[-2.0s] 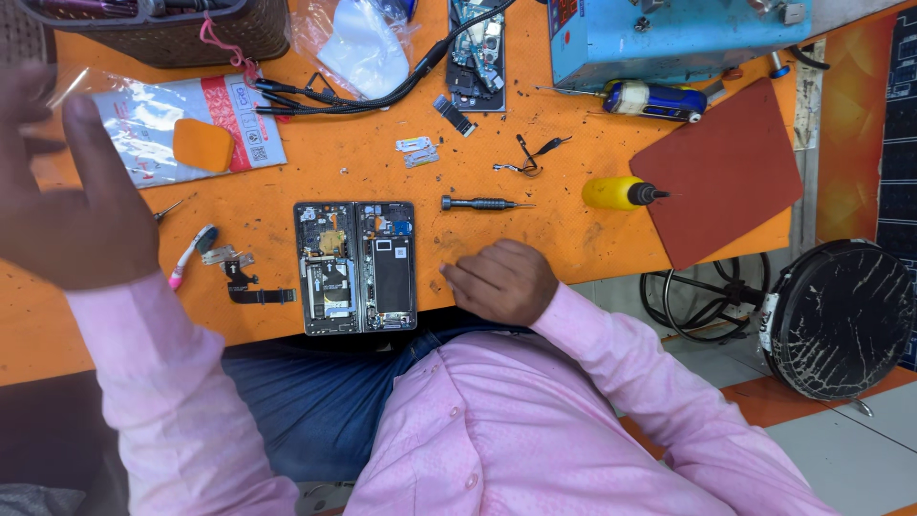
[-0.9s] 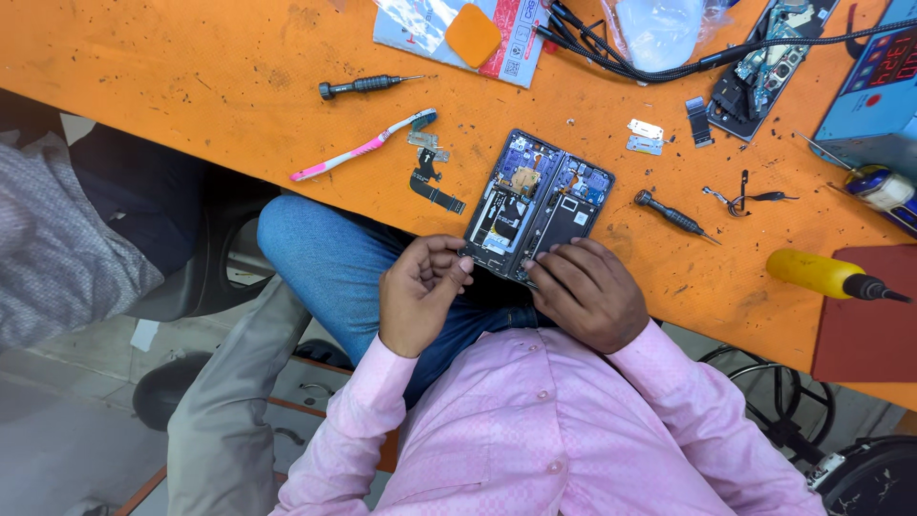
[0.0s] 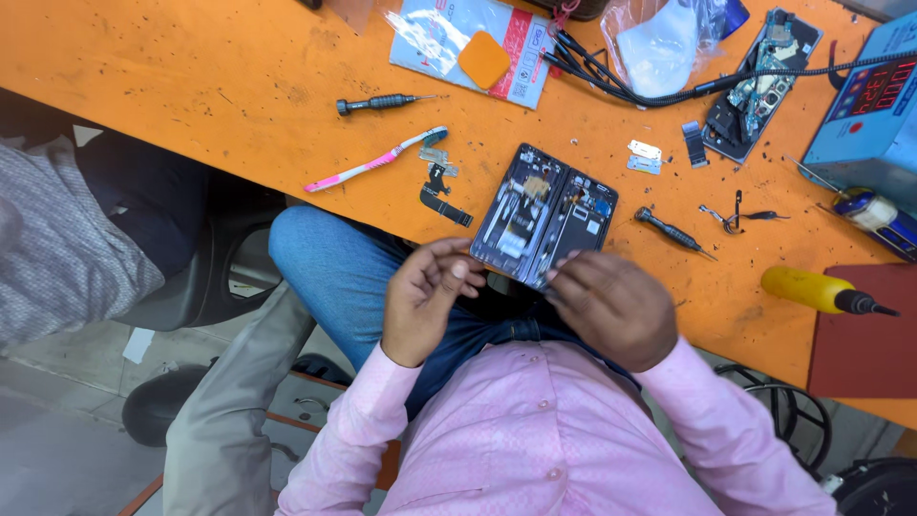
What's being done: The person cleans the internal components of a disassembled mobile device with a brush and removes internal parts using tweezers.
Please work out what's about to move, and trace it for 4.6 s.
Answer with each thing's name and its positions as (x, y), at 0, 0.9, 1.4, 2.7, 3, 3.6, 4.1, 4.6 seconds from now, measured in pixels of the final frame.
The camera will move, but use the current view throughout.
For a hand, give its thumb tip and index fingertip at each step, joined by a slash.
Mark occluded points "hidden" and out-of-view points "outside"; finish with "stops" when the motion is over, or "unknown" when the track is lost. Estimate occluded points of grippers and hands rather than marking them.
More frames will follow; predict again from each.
disassembled foldable phone: (545, 219) (588, 192) (593, 201) (585, 205) (591, 188) (596, 213) (592, 202) (620, 239)
left hand: (460, 265)/(466, 243) (529, 201)/(537, 147) (542, 212)/(542, 194) (550, 214)/(530, 218) (565, 205)/(534, 216) (552, 227)/(533, 222) (552, 215)/(530, 219) (543, 266)/(528, 244)
right hand: (558, 291)/(557, 271) (621, 219)/(634, 200) (653, 195)/(633, 184) (609, 220)/(605, 215) (598, 210)/(610, 218) (631, 230)/(621, 221) (615, 221)/(615, 219) (622, 258)/(626, 250)

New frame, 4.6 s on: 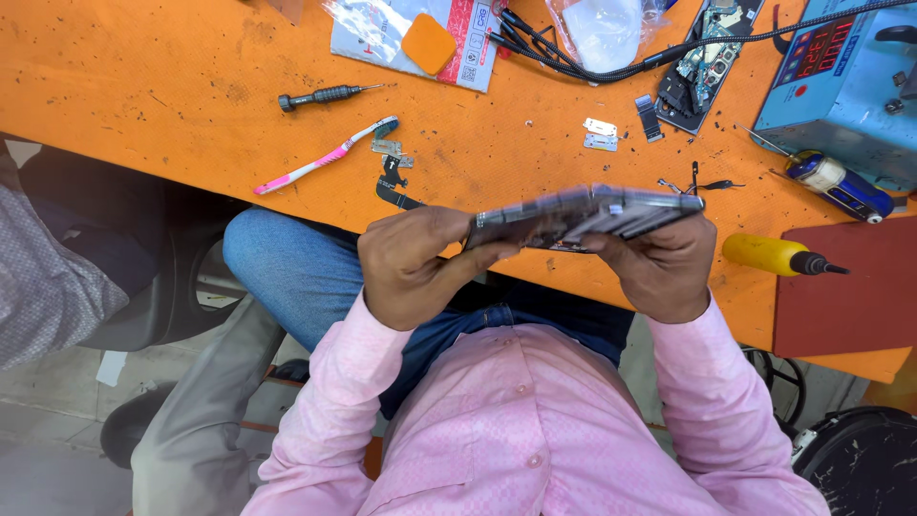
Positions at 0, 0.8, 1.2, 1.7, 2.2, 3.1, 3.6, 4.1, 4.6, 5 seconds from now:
disassembled foldable phone: (580, 219) (499, 233) (509, 228) (520, 217) (522, 200) (509, 213) stops
left hand: (503, 252)/(485, 230) (446, 244)/(444, 214) (457, 287)/(446, 256) (461, 276)/(447, 262) (465, 266)/(452, 250) (324, 145)/(309, 121) (305, 70)/(264, 29) outside outside outside
right hand: (585, 239)/(589, 229) (540, 250)/(523, 234) (546, 254)/(522, 233) (573, 255)/(548, 218) (532, 257)/(529, 226) (527, 262)/(522, 239) (528, 269)/(523, 246) (530, 269)/(525, 247) (530, 265)/(526, 245) (538, 264)/(532, 246)

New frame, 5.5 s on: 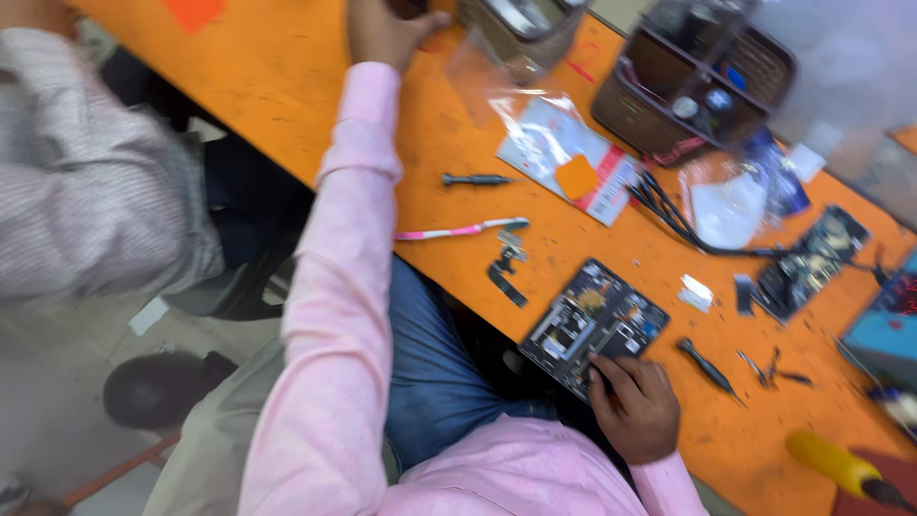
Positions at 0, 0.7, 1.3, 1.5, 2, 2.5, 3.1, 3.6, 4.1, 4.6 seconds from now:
metal tweezers: hidden hidden outside outside outside (357, 505) (543, 386) (555, 369) (581, 371) (584, 369)
right hand: (594, 371)/(597, 356) (603, 361)/(601, 354) (601, 359)/(599, 355) (600, 360)/(596, 357) (588, 361)/(580, 356) (617, 358)/(616, 355) (581, 405)/(587, 387) (605, 364)/(610, 354) (593, 358)/(598, 343) (593, 359)/(599, 342)

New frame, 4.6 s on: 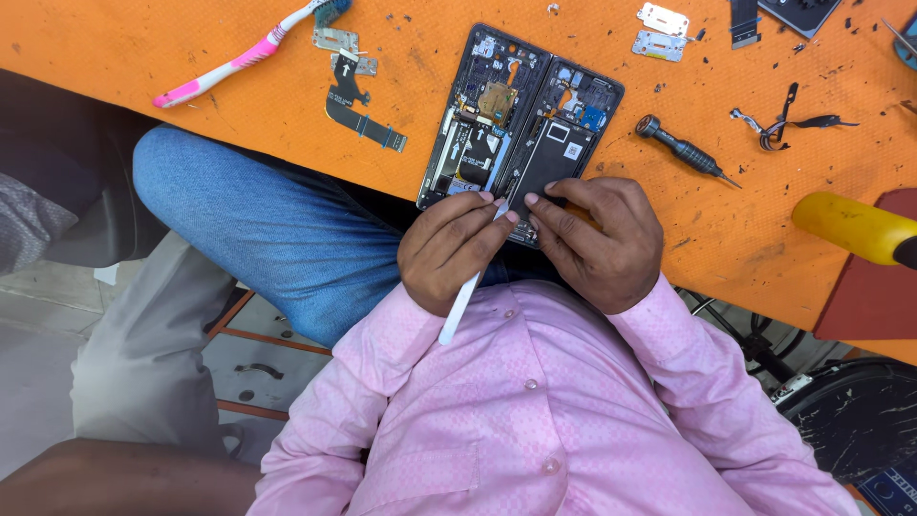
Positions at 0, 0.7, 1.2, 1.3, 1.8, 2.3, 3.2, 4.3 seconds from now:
metal tweezers: (470, 280) (465, 271) (472, 278) (475, 279) (476, 267) (442, 271) (482, 274) (454, 295)
left hand: (501, 229)/(512, 212) (505, 217)/(503, 214) (504, 219)/(511, 212) (505, 222)/(512, 210) (503, 219)/(510, 208) (499, 222)/(488, 211) (502, 232)/(513, 213) (501, 235)/(496, 228)

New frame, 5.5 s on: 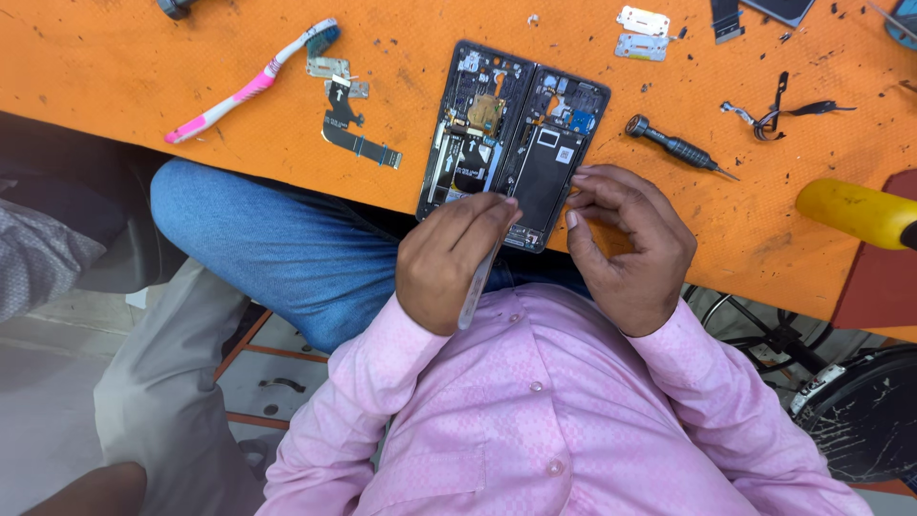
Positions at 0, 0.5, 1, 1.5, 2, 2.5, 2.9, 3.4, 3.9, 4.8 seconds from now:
metal tweezers: (483, 268) (449, 303) (432, 288) (428, 284) (428, 280) (417, 281) (427, 277) (384, 273) (397, 280) (448, 291)
left hand: (512, 227)/(511, 206) (495, 244)/(487, 235) (473, 239)/(466, 227) (472, 233)/(463, 221) (468, 234)/(460, 226) (470, 234)/(458, 227) (472, 230)/(464, 219) (448, 237)/(431, 225) (448, 240)/(435, 231) (466, 246)/(469, 227)
right hand: (576, 215)/(584, 180) (557, 215)/(576, 180) (553, 220)/(568, 186) (554, 221)/(566, 189) (556, 220)/(565, 190) (556, 218)/(565, 190) (556, 219)/(565, 189) (529, 224)/(515, 188) (508, 223)/(485, 204) (518, 222)/(496, 208)

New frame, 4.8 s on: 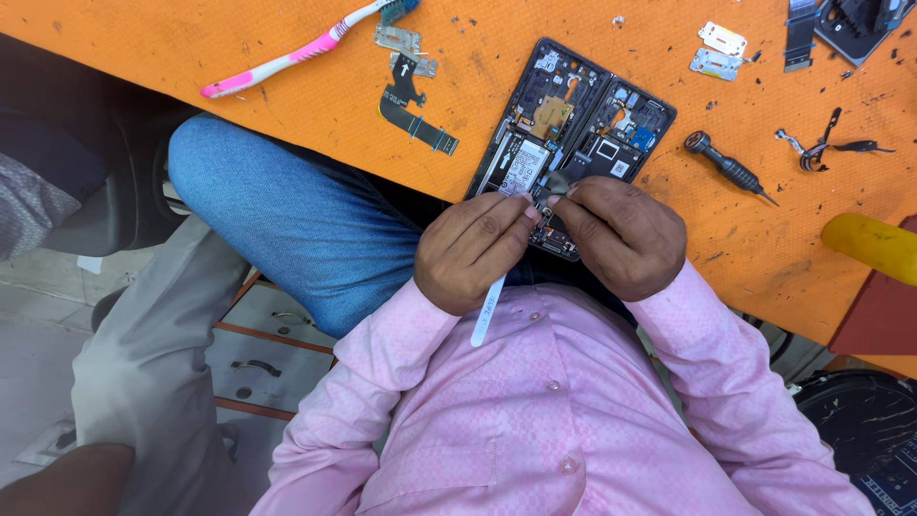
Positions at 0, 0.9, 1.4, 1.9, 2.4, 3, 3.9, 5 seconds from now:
disassembled foldable phone: (570, 151) (571, 150) (569, 150) (572, 150) (576, 158) (602, 210) (582, 167) (581, 170)
metal tweezers: (499, 281) (494, 278) (501, 279) (459, 269) (477, 273) (469, 259) (456, 237) hidden
left hand: (521, 236)/(529, 217) (525, 225)/(528, 210) (524, 229)/(530, 209) (516, 226)/(509, 213) (517, 262)/(509, 248) (518, 262)/(538, 267) (450, 241)/(475, 192) (499, 232)/(511, 185)
right hand: (571, 217)/(556, 200) (573, 219)/(559, 198) (571, 220)/(558, 196) (569, 212)/(562, 190) (604, 246)/(601, 220) (614, 294)/(647, 269) (628, 101)/(622, 77) (621, 100)/(617, 77)

